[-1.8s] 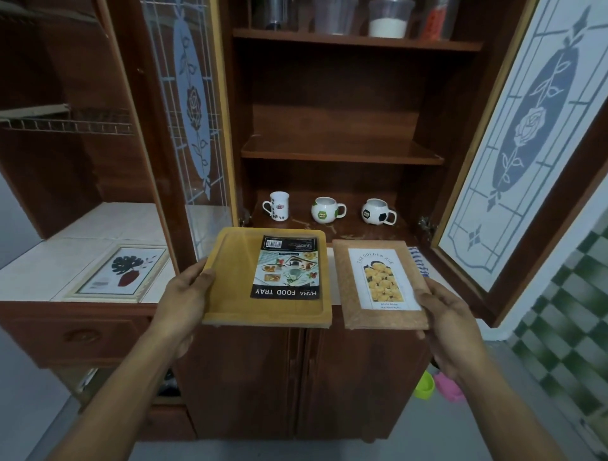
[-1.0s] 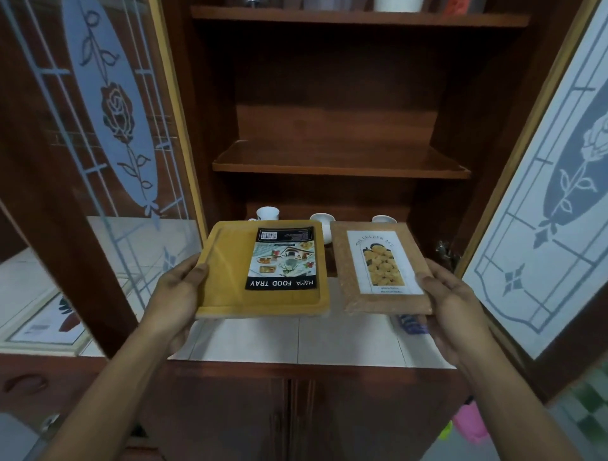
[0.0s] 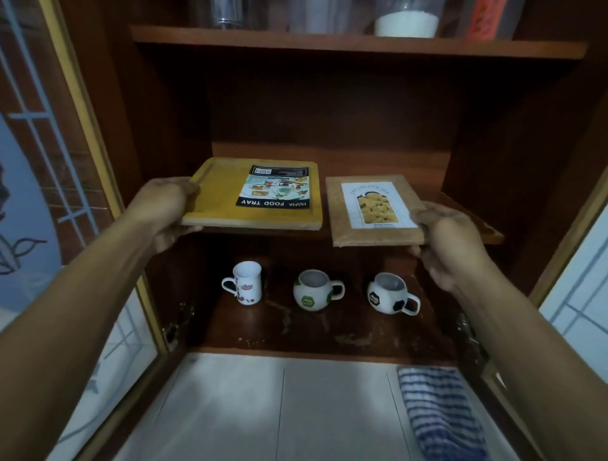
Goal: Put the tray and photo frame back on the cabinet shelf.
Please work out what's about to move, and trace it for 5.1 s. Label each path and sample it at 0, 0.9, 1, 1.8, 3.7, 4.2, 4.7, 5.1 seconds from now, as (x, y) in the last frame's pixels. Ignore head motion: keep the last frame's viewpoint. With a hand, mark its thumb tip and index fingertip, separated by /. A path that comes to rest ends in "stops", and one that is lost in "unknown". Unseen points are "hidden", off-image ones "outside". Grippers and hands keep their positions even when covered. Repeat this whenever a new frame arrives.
yellow food tray: (255, 194) (254, 189) (253, 190) (252, 196) hidden (214, 207) stops
brown wooden photo frame: (374, 209) (345, 194) (343, 195) (343, 199) (330, 204) stops
left hand: (197, 180)/(205, 177) (212, 184)/(220, 186) (210, 185)/(218, 191) (224, 197)/(212, 193) unknown
right hand: (411, 214)/(400, 204) (374, 193)/(369, 190) (373, 194)/(366, 189) (371, 195)/(366, 191) (351, 203)/(368, 209) (352, 197)/(368, 206) (350, 191)/(366, 181) (337, 203)/(352, 187)

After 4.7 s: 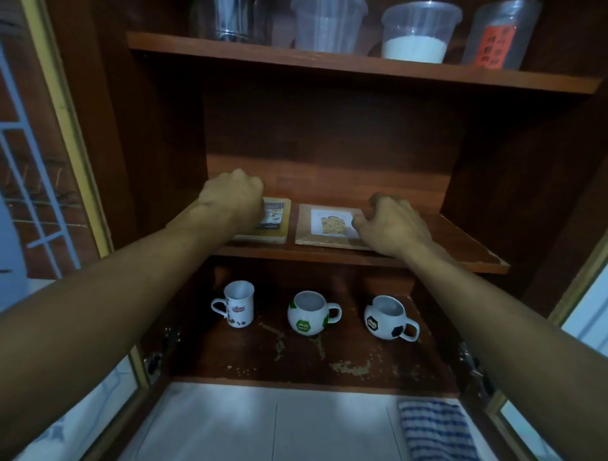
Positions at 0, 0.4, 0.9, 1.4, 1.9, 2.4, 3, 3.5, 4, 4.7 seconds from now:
left hand: (259, 199)/(253, 191) (275, 212)/(269, 199) (262, 290)/(268, 228) (270, 362)/(273, 281) (199, 452)/(212, 362) outside unknown
right hand: (354, 214)/(370, 203) (344, 228)/(358, 211) (304, 304)/(336, 227) (311, 390)/(331, 291) outside/(293, 371) outside unknown

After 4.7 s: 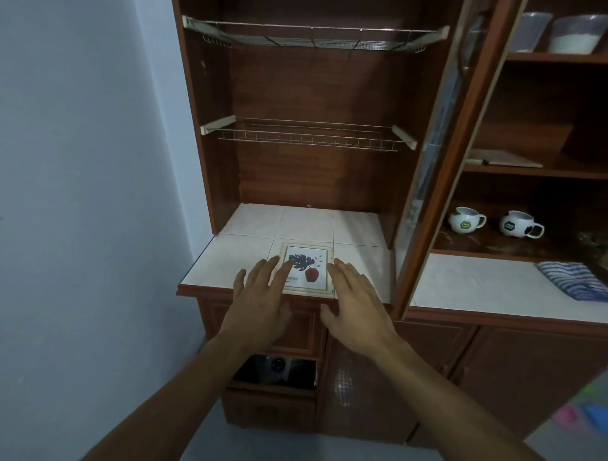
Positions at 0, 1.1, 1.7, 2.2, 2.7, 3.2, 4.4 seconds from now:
cream photo frame with leaf and vase print: (305, 267) (305, 267) (305, 267) (305, 267) (302, 266) (303, 263) (308, 244)
left hand: (287, 308)/(286, 264) (291, 264)/(287, 236) (289, 269)/(283, 249) (282, 265)/(275, 264) (281, 262)/(276, 265) (280, 260)/(276, 266) (277, 234)/(280, 230)
right hand: (320, 302)/(325, 262) (313, 269)/(328, 244) (318, 274)/(330, 259) (318, 271)/(327, 267) (319, 272)/(324, 259) (331, 270)/(324, 257) (341, 253)/(339, 242)

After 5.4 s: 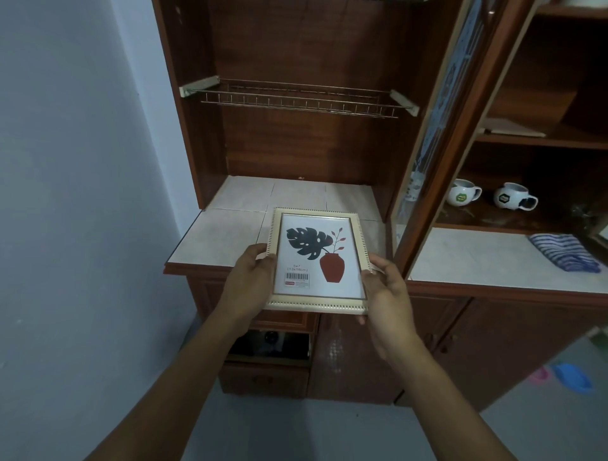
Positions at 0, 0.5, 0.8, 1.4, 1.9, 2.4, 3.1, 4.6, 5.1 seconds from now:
cream photo frame with leaf and vase print: (315, 259) (410, 303) (485, 314) (589, 307) outside outside outside outside outside
left hand: (270, 249)/(275, 240) (347, 291)/(348, 279) (410, 299)/(410, 288) (499, 287)/(491, 274) (592, 275)/(567, 262) (595, 241)/(574, 232) (599, 189)/(589, 183) (559, 116)/(567, 120) (546, 122)/(546, 130)
right hand: (362, 270)/(360, 255) (446, 307)/(442, 288) (512, 314)/(504, 295) (601, 310)/(590, 291) outside outside outside outside outside/(606, 117)

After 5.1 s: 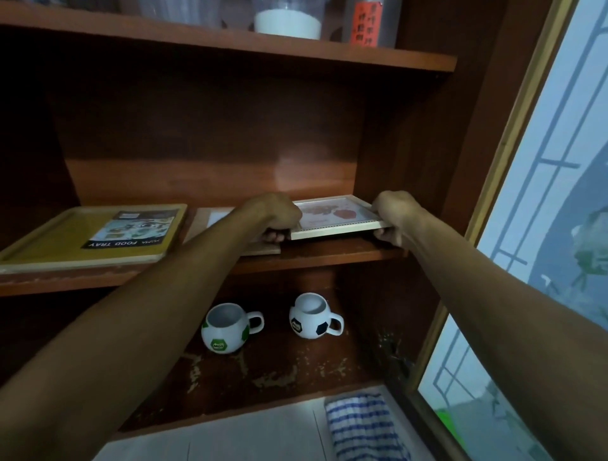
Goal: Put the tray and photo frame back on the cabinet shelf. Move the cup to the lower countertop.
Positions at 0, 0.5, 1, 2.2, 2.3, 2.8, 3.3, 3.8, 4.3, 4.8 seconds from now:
left hand: (292, 220)/(290, 236) (292, 222)/(291, 242) (293, 225)/(289, 241) (298, 227)/(285, 241) (296, 232)/(283, 240) (261, 298)/(256, 234) (252, 371)/(244, 303) (250, 361)/(245, 309) (248, 337)/(241, 295) (248, 322)/(234, 295)
right hand: (379, 212)/(368, 210) (353, 216)/(372, 215) (352, 222)/(368, 214) (335, 222)/(338, 207) (330, 230)/(334, 214) (293, 309)/(308, 234) (285, 367)/(297, 294) (283, 350)/(300, 297) (287, 324)/(301, 293) (290, 319)/(307, 294)

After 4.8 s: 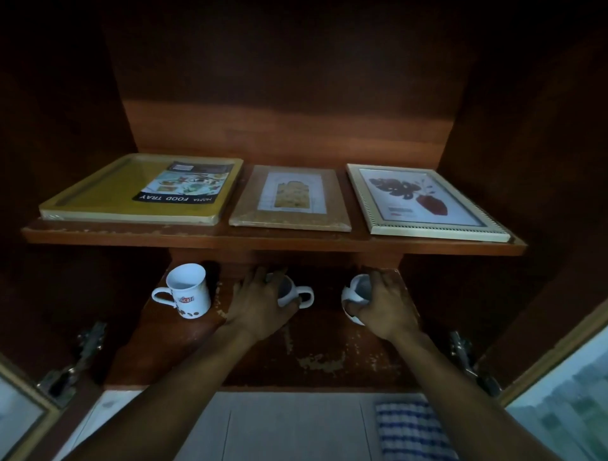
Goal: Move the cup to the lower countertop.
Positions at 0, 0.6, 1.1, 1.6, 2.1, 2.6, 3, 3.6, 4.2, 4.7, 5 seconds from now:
round white mug with green patches: (284, 292) (281, 294) (281, 294) (281, 292) (271, 306) (256, 360) outside outside hidden hidden hidden
round white mug with black patches: (359, 298) (358, 298) (358, 299) (361, 296) (365, 303) (366, 335) (363, 393) outside outside hidden hidden
left hand: (299, 299)/(285, 265) (302, 303)/(278, 267) (300, 301)/(277, 264) (299, 298)/(278, 260) (297, 309)/(275, 265) (290, 348)/(263, 293) (267, 423)/(234, 349) outside unknown
right hand: (344, 301)/(365, 275) (337, 300)/(366, 278) (340, 304)/(364, 275) (340, 303)/(368, 275) (340, 318)/(372, 278) (336, 363)/(376, 308) (323, 455)/(372, 369) outside unknown

